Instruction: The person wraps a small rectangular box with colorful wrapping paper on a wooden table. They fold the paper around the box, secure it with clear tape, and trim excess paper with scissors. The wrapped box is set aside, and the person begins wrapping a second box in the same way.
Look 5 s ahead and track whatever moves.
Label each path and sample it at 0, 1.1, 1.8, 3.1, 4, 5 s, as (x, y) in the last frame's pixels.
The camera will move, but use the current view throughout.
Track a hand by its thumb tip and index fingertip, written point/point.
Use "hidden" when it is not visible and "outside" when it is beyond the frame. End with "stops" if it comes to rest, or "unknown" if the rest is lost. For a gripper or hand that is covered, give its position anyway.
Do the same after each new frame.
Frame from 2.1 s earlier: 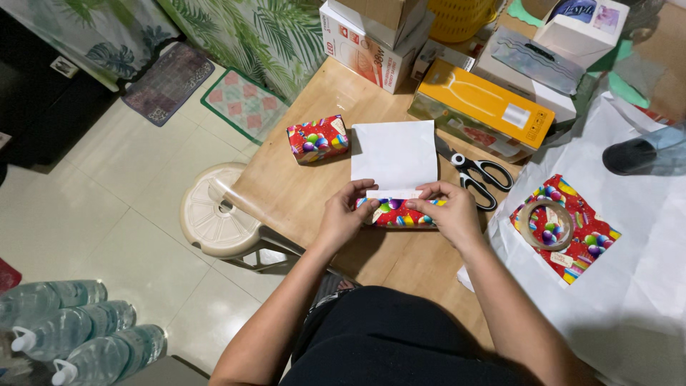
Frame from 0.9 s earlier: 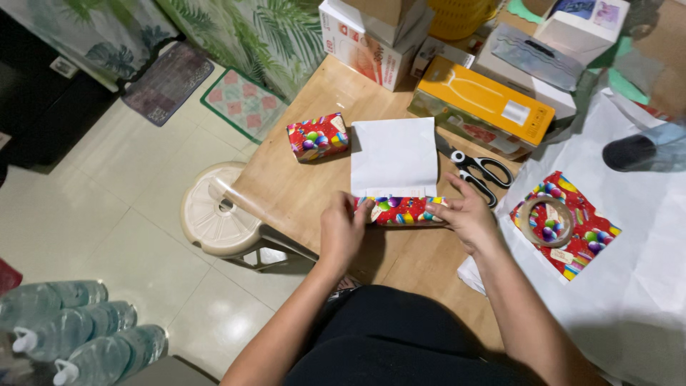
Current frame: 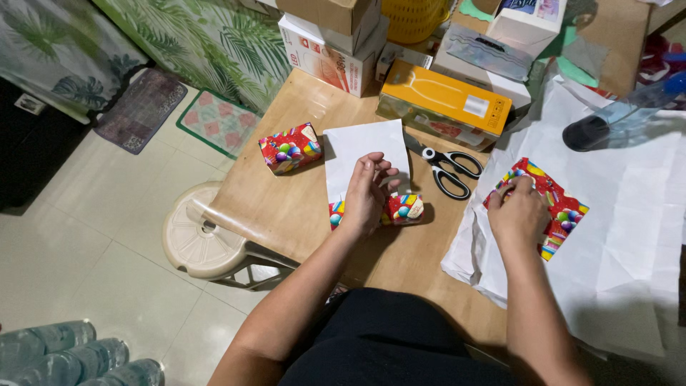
roll of clear tape: (514, 196) (416, 175) (417, 176) (397, 162) (404, 189) (412, 197)
black and white scissors: (441, 162) (441, 162) (441, 162) (441, 162) (441, 162) (455, 161)
blue spray bottle: (622, 116) (627, 105) (571, 147) (554, 155) stops
left hand: (368, 162)/(380, 156) (406, 173)/(389, 146) (406, 174)/(387, 144) (398, 179)/(377, 151) (402, 183)/(395, 156) (405, 188)/(406, 165)
right hand: (496, 192)/(512, 185) (565, 135)/(636, 129) (513, 170)/(545, 164) (403, 194)/(414, 170) (401, 165)/(402, 160) (451, 170)/(453, 137)

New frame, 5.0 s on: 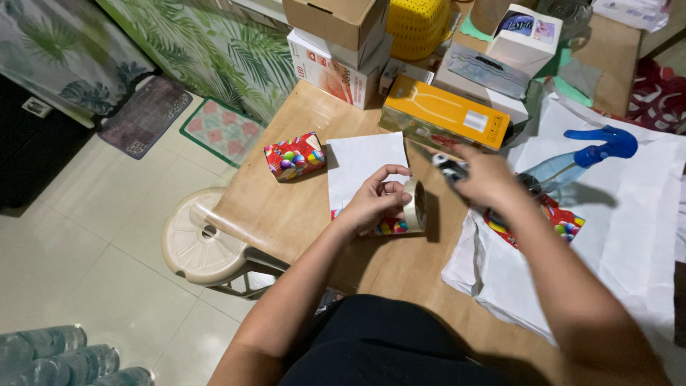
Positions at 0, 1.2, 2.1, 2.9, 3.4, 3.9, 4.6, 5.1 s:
roll of clear tape: (414, 205) (411, 215) (416, 215) (428, 201) (454, 122) stops
black and white scissors: (456, 172) (468, 197) (462, 207) (449, 189) (451, 196) stops
left hand: (407, 196)/(408, 174) (408, 211)/(412, 186) (406, 205)/(403, 166) (406, 200)/(399, 159) (400, 192)/(393, 155) (399, 192)/(397, 159) (384, 182)/(377, 152) (393, 256)/(384, 223)
right hand: (452, 180)/(454, 148) (479, 214)/(467, 200) (490, 237)/(474, 191) (454, 190)/(451, 198) (469, 116)/(476, 112) (411, 158)/(409, 156) (390, 205)/(419, 155) (388, 215)/(422, 156)

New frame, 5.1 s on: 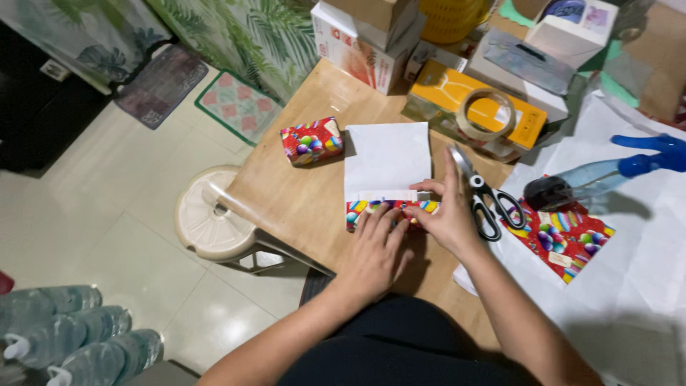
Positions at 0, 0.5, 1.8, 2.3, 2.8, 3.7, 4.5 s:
colorful wrapping paper sheet with white back: (388, 175) (383, 177) (385, 179) (381, 217) (382, 220) (388, 210) (391, 212)
small white box: (388, 197) (376, 198) hidden (407, 214) (396, 196) (384, 174) (383, 177)
left hand: (410, 253)/(403, 219) (406, 252)/(398, 215) (371, 216)/(376, 205) (394, 181)/(411, 154) (359, 203)/(357, 176) (364, 215)/(353, 188) (363, 213)/(348, 182)
right hand: (406, 210)/(449, 149) (394, 197)/(396, 195) (395, 224)/(384, 185) (418, 230)/(384, 221) (417, 209)/(412, 172) (406, 197)/(414, 174) (410, 182)/(409, 171)

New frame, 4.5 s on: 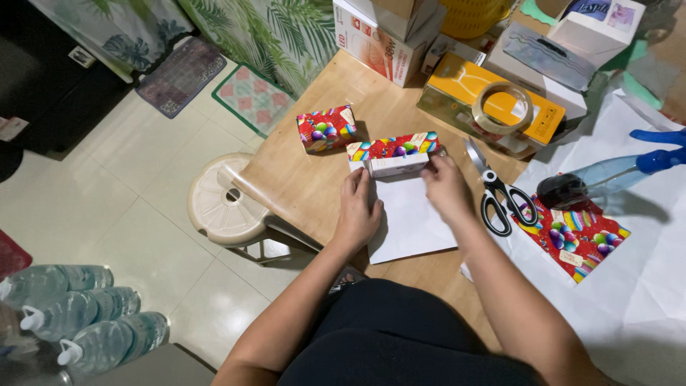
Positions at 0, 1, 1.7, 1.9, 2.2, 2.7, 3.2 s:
colorful wrapping paper sheet with white back: (404, 200) (407, 196) (408, 197) (408, 197) (416, 199) (424, 197) (421, 193)
small white box: (399, 165) (399, 162) (397, 164) (398, 165) (401, 165) (397, 177) (383, 172)
left hand: (377, 200)/(363, 167) (386, 177)/(366, 157) (389, 173)/(368, 151) (372, 176)/(361, 164) (365, 152)/(366, 140) (391, 181)/(357, 150) (387, 190)/(358, 164)
right hand: (425, 173)/(425, 162) (434, 154)/(431, 145) (416, 169)/(435, 122) (420, 182)/(423, 131) (427, 157)/(417, 125) (407, 198)/(412, 177) (398, 206)/(398, 181)

